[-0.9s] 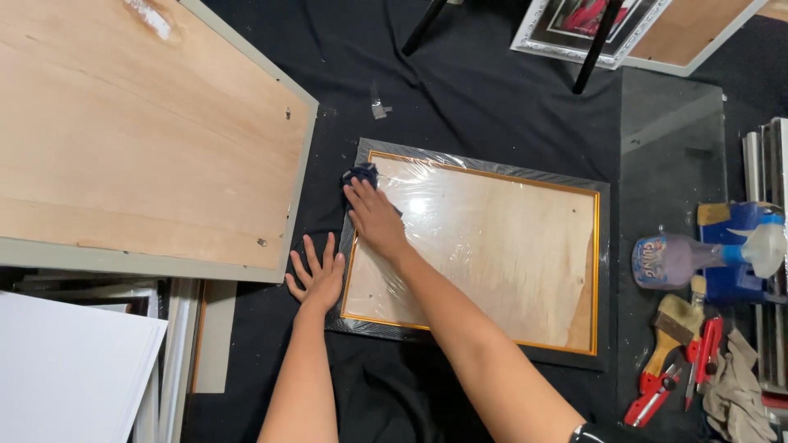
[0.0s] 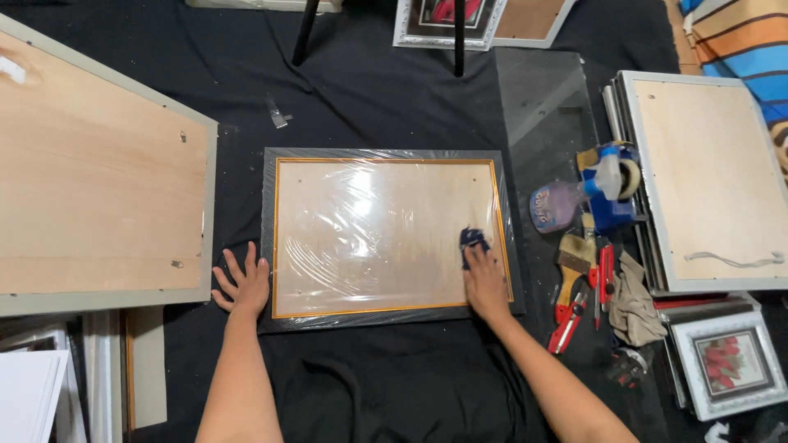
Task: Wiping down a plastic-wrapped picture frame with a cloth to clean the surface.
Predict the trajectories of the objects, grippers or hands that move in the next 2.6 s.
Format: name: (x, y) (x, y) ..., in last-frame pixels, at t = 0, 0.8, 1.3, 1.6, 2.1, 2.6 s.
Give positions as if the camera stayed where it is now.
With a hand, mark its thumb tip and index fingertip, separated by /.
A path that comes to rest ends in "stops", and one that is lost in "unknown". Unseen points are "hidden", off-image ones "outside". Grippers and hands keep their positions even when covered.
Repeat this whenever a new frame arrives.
plastic-wrapped black and gold picture frame: (389, 237) (392, 241) (393, 239) (398, 244) (410, 302) (424, 274)
dark blue wiping cloth: (474, 244) (581, 361) stops
left hand: (262, 257)/(251, 245) (285, 301)/(257, 309) (290, 300)/(270, 299) (276, 298)/(265, 295) (228, 336)/(215, 325) (218, 284)/(190, 283)
right hand: (466, 271)/(462, 248) (519, 292)/(527, 272) (514, 279)/(518, 278) (534, 272)/(539, 265) (593, 310)/(589, 296) (601, 251)/(634, 243)

